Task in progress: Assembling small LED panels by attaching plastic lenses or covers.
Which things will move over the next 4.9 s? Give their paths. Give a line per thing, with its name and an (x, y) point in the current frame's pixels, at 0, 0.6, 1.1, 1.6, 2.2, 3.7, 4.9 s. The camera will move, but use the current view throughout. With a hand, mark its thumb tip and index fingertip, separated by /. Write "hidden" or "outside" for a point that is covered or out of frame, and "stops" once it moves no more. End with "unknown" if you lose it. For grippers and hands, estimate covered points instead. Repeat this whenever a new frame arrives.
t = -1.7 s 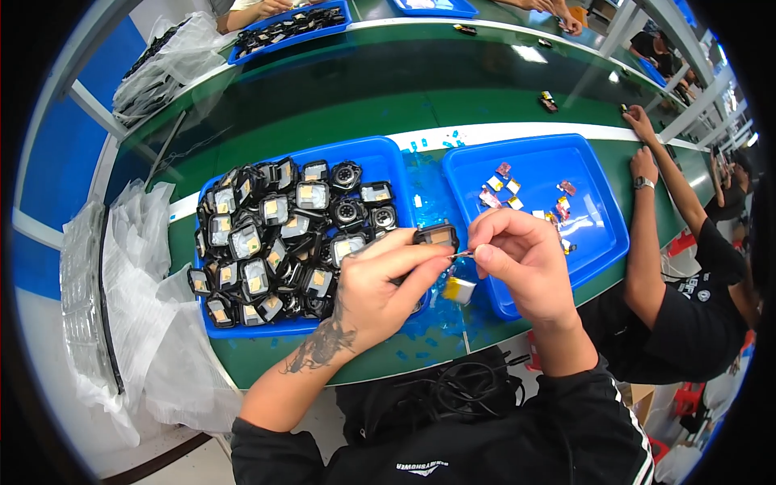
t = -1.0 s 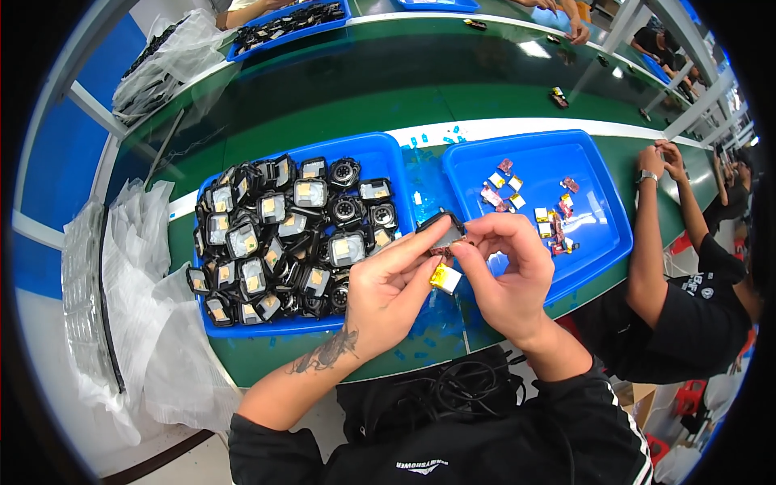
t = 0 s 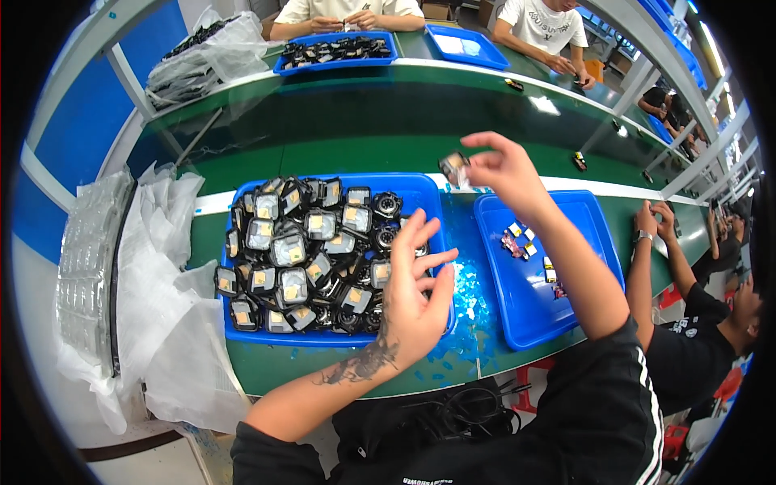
black plastic casing with window: (453, 166) (502, 165) (542, 166) stops
red circuit board with battery: (460, 177) (502, 169) (537, 163) stops
black plastic casing with window: (387, 205) (387, 205) (391, 202) (435, 261) (449, 266) (458, 275) (461, 256)
red circuit board with battery: hidden hidden hidden hidden (575, 285) (483, 301) (463, 299)
left hand: (446, 269)/(416, 212) (480, 325)/(510, 303) (416, 269)/(386, 221) (431, 259)/(429, 252) (448, 272)/(451, 244) (477, 309)/(478, 298) (456, 275)/(449, 222)
right hand: (466, 175)/(464, 144) (428, 158)/(430, 156) (388, 209)/(389, 195) (567, 253)/(571, 244) (584, 286)/(583, 279) (487, 289)/(493, 280) (477, 288)/(477, 271)

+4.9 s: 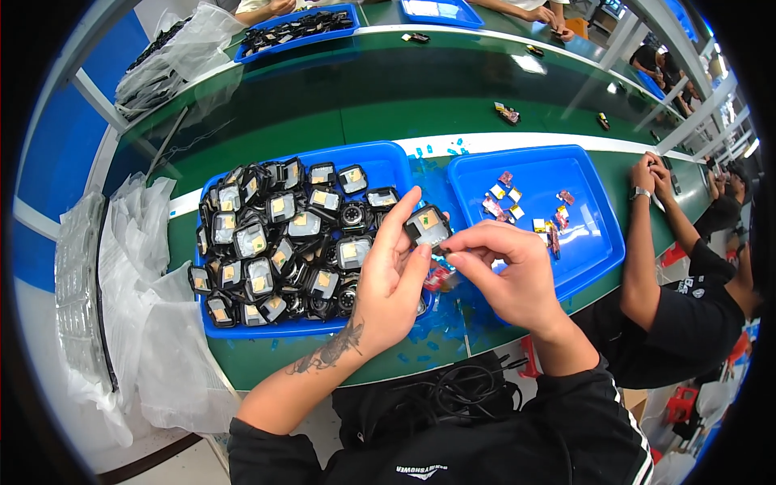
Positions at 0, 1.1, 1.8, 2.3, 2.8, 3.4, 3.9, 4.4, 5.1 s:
black plastic casing with window: (428, 227) (440, 234) (437, 229) (448, 250) (447, 271) (445, 275) (446, 258) (455, 255) (446, 245)
red circuit board with battery: (438, 274) (440, 280) (428, 274) (461, 286) (472, 284) (472, 282) (466, 283) (458, 275) (450, 267)
left hand: (428, 248)/(415, 190) (433, 257)/(440, 218) (419, 241)/(423, 198) (430, 274)/(467, 257) (445, 287)/(460, 273) (442, 285)/(459, 278) (453, 281)/(458, 269) (451, 278)/(460, 235) (445, 265)/(441, 225)
right hand: (453, 260)/(450, 241) (451, 251)/(458, 250) (433, 289)/(438, 270) (473, 276)/(478, 263) (481, 272)/(486, 257) (478, 266)/(477, 242) (471, 279)/(477, 249) (467, 265)/(480, 235) (454, 261)/(460, 215)

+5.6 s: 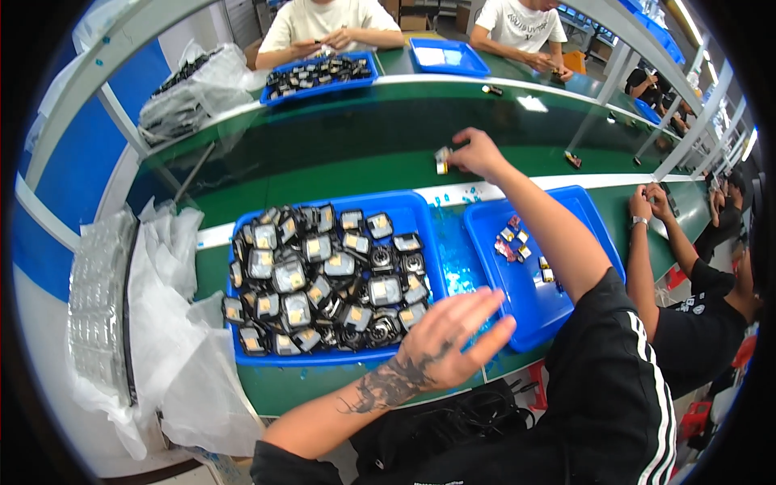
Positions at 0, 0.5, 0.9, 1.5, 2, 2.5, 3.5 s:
black plastic casing with window: (450, 156) (457, 160) (471, 157) stops
red circuit board with battery: (441, 161) (452, 161) (467, 159) stops
black plastic casing with window: (406, 242) (406, 242) (405, 241) (446, 291) (431, 284) (437, 272) (452, 286)
red circuit board with battery: hidden hidden hidden hidden (559, 253) (548, 281) (479, 305)
left hand: (488, 331)/(506, 316) (496, 339)/(520, 331) (497, 343)/(521, 337) (425, 274)/(422, 260) (421, 270)/(413, 254) (457, 301)/(464, 283) (474, 310)/(474, 303)
right hand: (447, 161)/(453, 144) (458, 162)/(459, 140) (413, 255)/(402, 226) (470, 297)/(475, 261) (565, 262)/(575, 257) (565, 278)/(568, 273) (484, 279)/(486, 276)

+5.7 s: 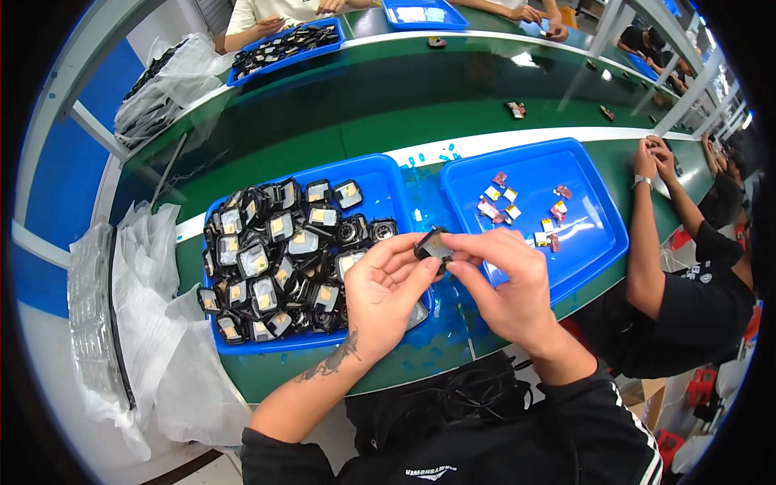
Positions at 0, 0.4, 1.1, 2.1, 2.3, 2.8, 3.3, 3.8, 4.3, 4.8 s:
black plastic casing with window: (435, 246) (442, 251) (433, 246) (441, 257) (445, 257) (432, 248) (437, 122) (448, 119) stops
red circuit board with battery: (444, 269) (453, 285) (453, 288) (448, 257) (452, 255) (446, 247) (435, 117) (448, 113) stops
black plastic casing with window: (348, 194) (348, 194) (348, 194) (348, 194) (348, 194) (348, 194) (348, 194) (334, 199) (373, 188) (411, 251)
left hand: (432, 264)/(424, 239) (434, 275)/(433, 241) (414, 264)/(413, 224) (445, 280)/(450, 256) (441, 280)/(440, 240) (436, 272)/(398, 210) unknown
right hand: (458, 266)/(449, 246) (454, 270)/(455, 264) (467, 269)/(481, 239) (456, 274)/(469, 259) (456, 267)/(472, 252) (445, 263)/(457, 210) (433, 131)/(445, 106) (347, 198)/(342, 177) (373, 211)/(386, 199) (567, 189)/(568, 181)

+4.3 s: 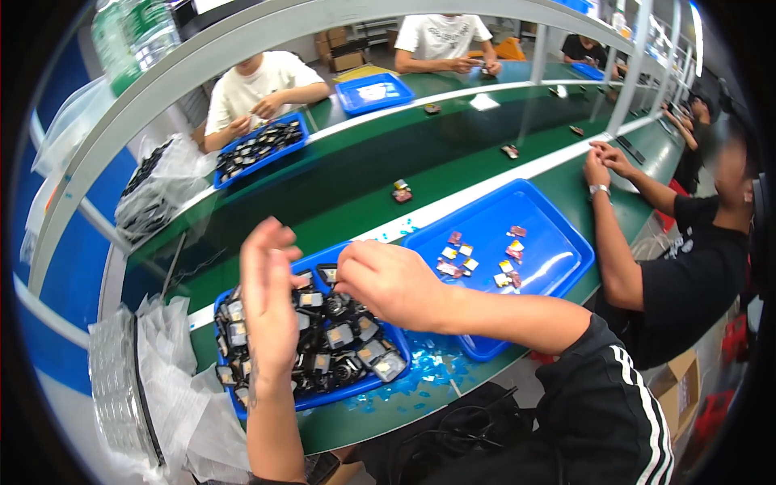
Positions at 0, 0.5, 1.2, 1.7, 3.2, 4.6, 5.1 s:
black plastic casing with window: (330, 275) (375, 315) (367, 316) (367, 326) (390, 337) (366, 323) (348, 316)
red circuit board with battery: hidden (515, 250) (480, 303) (424, 322) hidden hidden hidden
red circuit board with battery: (518, 238) (518, 238) (518, 238) (518, 238) (518, 238) (431, 340) (426, 326)
left hand: (274, 250)/(278, 224) (371, 313)/(382, 308) (402, 335)/(402, 310) (411, 337)/(411, 327) (397, 326)/(399, 296) (414, 346)/(407, 330) (411, 342)/(389, 328)
right hand: (343, 289)/(351, 278) (521, 225)/(520, 218) (485, 284)/(481, 274) (431, 330)/(424, 321) outside (426, 354)/(422, 336) (420, 323)/(425, 315)

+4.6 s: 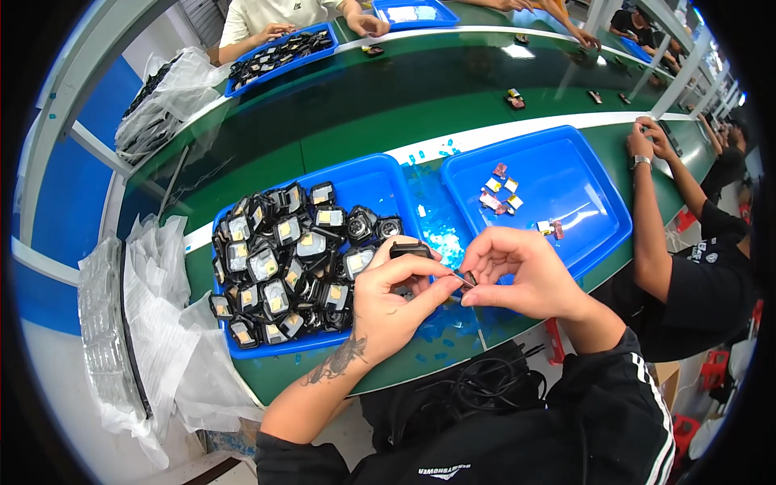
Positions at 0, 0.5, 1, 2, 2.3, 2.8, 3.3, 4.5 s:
black plastic casing with window: (410, 252) (391, 240) (422, 261) (399, 252) (409, 244) (424, 235) (430, 237) (431, 252)
red circuit board with battery: (466, 281) (463, 265) (462, 285) (443, 272) (450, 256) (435, 270) (443, 274) (462, 277)
left hand: (451, 286)/(447, 267) (450, 282)/(427, 261) (459, 290)/(455, 275) (443, 273)/(435, 265) (442, 271)/(443, 254) (424, 260)/(421, 211) (431, 263)/(431, 216) (438, 281)/(450, 256)
right hand: (467, 299)/(465, 276) (470, 260)/(474, 251) (462, 270)/(466, 262) (460, 246)/(461, 235) (448, 261)/(445, 250) (439, 254)/(435, 242) (444, 254)/(441, 246) (468, 266)/(467, 259)

